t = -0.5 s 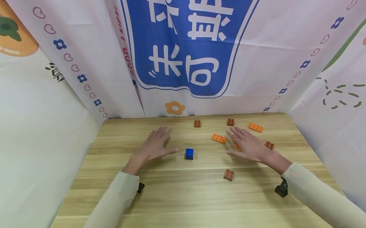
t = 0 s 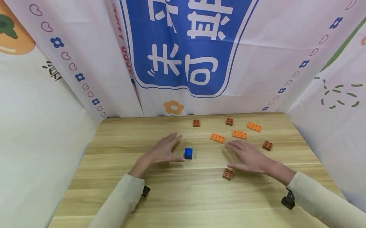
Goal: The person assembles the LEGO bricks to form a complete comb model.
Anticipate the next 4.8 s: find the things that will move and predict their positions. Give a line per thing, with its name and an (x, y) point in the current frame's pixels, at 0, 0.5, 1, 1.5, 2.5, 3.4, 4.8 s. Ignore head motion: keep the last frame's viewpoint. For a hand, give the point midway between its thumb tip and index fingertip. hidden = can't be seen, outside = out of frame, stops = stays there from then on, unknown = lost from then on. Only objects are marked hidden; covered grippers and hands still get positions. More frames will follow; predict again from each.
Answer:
brown square LEGO brick: (228, 174) (228, 174) (228, 174) (228, 173) (217, 164) (204, 154) (191, 150)
left hand: (178, 147) (183, 153) stops
right hand: (222, 154) (222, 166) (221, 172) (221, 174) (211, 164) (199, 155) (186, 150)

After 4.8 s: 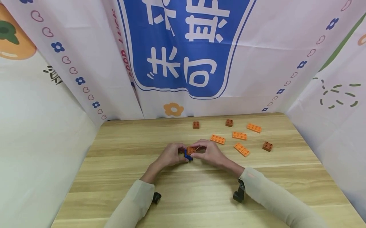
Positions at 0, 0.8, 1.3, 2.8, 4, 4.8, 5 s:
right hand: (186, 151) (184, 150) (183, 150) (183, 151) (201, 144) (211, 139) (212, 138)

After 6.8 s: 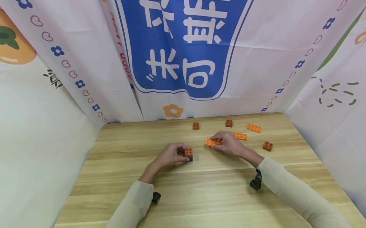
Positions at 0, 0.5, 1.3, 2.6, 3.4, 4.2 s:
flat orange LEGO plate: (213, 142) (208, 145) (197, 149) (192, 150) stops
right hand: (206, 143) (201, 146) (190, 150) (185, 151) stops

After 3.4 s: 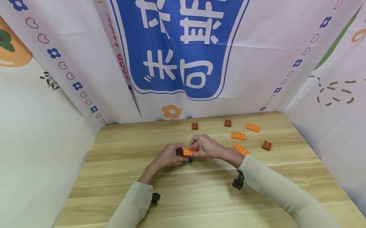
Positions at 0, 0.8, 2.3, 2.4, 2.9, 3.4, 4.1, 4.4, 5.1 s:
right hand: (184, 152) (183, 151) (191, 127) (191, 127) (190, 126) (189, 127) (190, 128) (190, 129) (192, 132)

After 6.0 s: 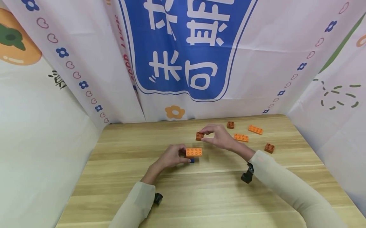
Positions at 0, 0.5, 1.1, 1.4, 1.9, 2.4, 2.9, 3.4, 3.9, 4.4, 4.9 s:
brown square LEGO brick: (200, 136) (196, 142) (193, 146) (191, 147) (191, 150) stops
right hand: (195, 136) (191, 142) (188, 147) (187, 148) (186, 150) (186, 150) (185, 150) (185, 151) (185, 150) (187, 149) (200, 144)

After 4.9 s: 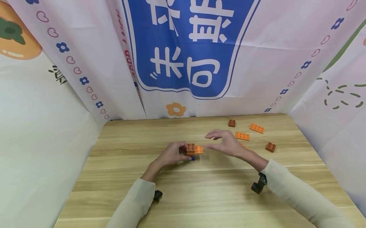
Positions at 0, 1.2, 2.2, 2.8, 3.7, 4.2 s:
right hand: (201, 142) (228, 146) (237, 148) (237, 148) (236, 149) (232, 150)

